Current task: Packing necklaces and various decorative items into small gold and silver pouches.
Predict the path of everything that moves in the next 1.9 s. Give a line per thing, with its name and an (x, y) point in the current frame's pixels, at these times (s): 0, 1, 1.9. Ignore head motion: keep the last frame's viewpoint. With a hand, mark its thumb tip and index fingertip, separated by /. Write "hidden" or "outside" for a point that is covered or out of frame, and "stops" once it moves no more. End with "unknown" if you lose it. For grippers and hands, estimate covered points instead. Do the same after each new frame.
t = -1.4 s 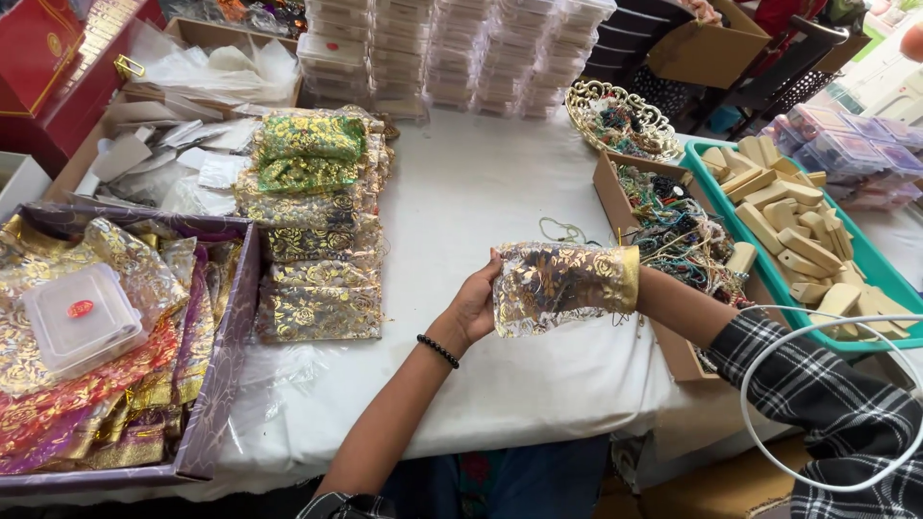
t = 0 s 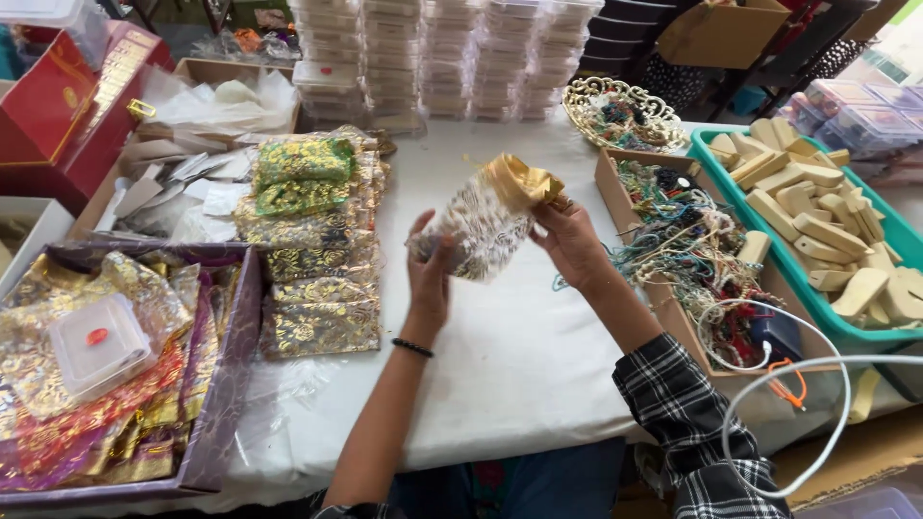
sheer silver pouch with gold trim: (483, 223) (493, 169) (486, 244)
left hand: (445, 241)/(440, 215) (456, 183)/(456, 172) (466, 286)/(462, 271)
right hand: (537, 204)/(530, 196) (541, 189)/(535, 184) (521, 279)/(515, 255)

